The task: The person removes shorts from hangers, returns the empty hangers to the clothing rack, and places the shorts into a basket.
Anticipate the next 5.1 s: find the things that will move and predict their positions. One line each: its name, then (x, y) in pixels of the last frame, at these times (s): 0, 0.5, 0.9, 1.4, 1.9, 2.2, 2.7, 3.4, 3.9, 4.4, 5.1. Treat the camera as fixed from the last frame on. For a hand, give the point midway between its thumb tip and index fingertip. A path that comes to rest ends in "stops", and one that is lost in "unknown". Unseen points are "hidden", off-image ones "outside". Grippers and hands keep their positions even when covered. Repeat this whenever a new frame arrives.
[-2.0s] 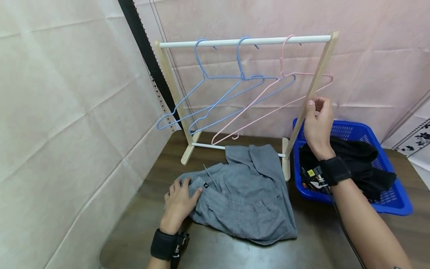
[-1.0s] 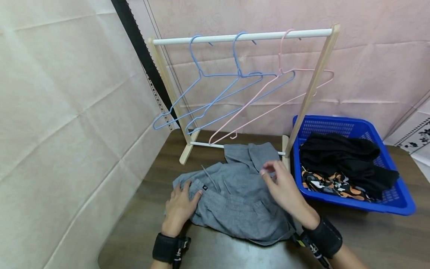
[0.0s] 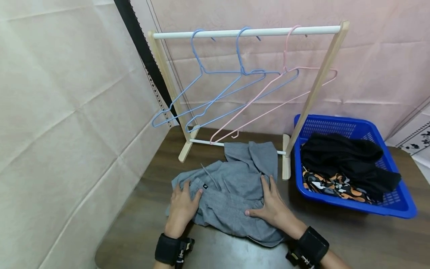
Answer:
gray shorts: (233, 194) (233, 193) (235, 193) (239, 192) (244, 192) stops
left hand: (194, 186) (199, 185) (210, 185) (223, 183) (232, 180) (233, 181) (239, 182) (240, 186) (238, 187) stops
right hand: (252, 192) (249, 193) (243, 194) (242, 195) (243, 189) (242, 188) (238, 191) (245, 194) (273, 190) (289, 188) (337, 185)

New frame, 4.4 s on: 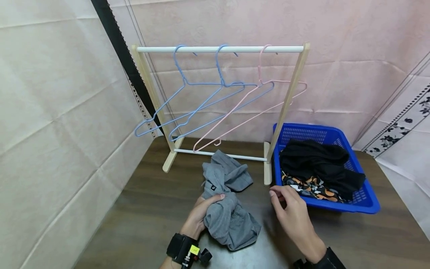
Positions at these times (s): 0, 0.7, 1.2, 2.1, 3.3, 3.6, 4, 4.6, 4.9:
gray shorts: (227, 200) (227, 200) (227, 201) (227, 201) (236, 198) (244, 190) (259, 175) (296, 157) (316, 151)
left hand: (222, 194) (221, 195) (219, 195) (221, 195) (231, 186) (241, 183) (258, 171) (297, 155) (310, 150)
right hand: (270, 191) (312, 186) (341, 185) (371, 177) (370, 185) stops

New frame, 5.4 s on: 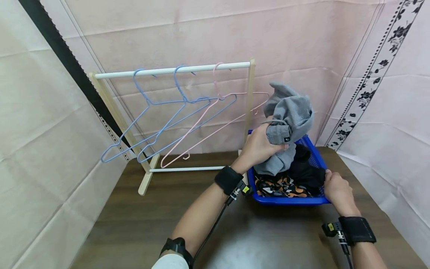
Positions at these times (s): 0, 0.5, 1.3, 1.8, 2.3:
gray shorts: (286, 127) (292, 126) (294, 153) (293, 157) hidden
left hand: (282, 132) (282, 132) (280, 150) (281, 161) unknown
right hand: (330, 175) (330, 175) (330, 174) (322, 163) unknown

